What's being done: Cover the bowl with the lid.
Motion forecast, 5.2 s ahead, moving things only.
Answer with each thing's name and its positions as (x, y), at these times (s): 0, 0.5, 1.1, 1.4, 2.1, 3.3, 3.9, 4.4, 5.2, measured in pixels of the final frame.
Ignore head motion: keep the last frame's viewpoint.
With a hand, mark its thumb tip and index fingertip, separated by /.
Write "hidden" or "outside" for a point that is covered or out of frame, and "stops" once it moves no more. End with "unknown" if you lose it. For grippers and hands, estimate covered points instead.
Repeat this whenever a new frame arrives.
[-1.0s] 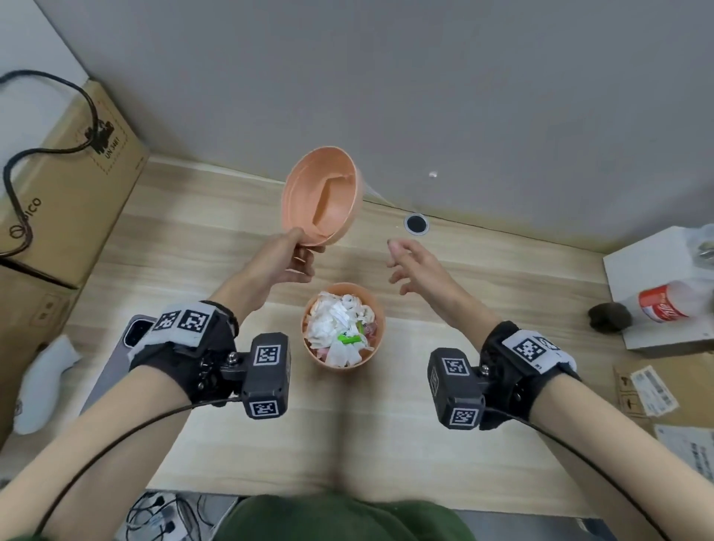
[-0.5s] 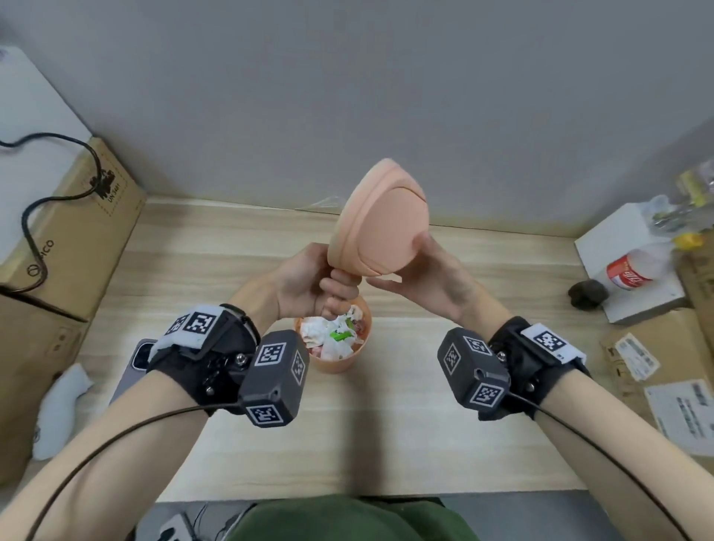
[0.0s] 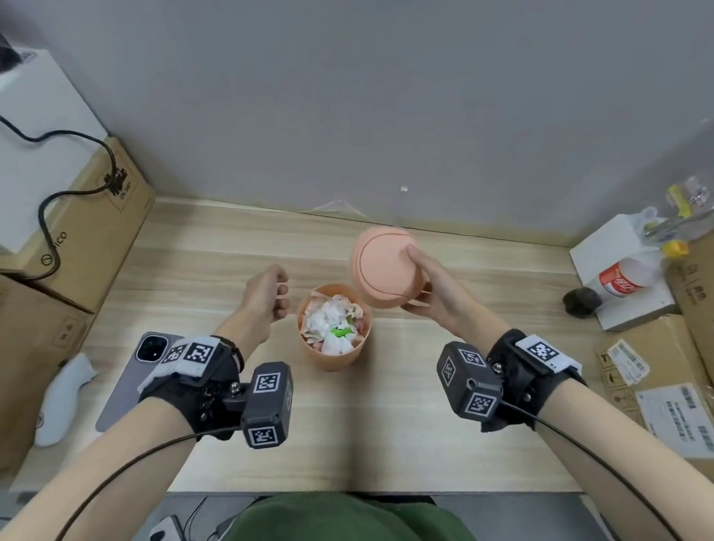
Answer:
peach plastic lid: (387, 267) (410, 314) (419, 320) (425, 322) (423, 320) (427, 311) (453, 293) (427, 265) (419, 226)
peach plastic bowl with paper scraps: (334, 328) (334, 328) (334, 328) (334, 328) (334, 328) (334, 328) (431, 334) (416, 306) (408, 268)
left hand: (287, 274)/(289, 280) (344, 300)/(355, 309) (392, 309)/(390, 313) (399, 308)/(395, 304) (396, 312)/(390, 306) (401, 312)/(399, 284) (473, 314)/(451, 266) (432, 302)/(421, 236) (421, 266)/(408, 192)
right hand: (406, 250)/(403, 257) (418, 282)/(426, 287) (415, 288)/(435, 286) (424, 295)/(443, 291) (424, 292)/(442, 290) (422, 287)/(426, 273) (463, 297)/(454, 277) (442, 257)/(442, 246) (440, 237)/(439, 223)

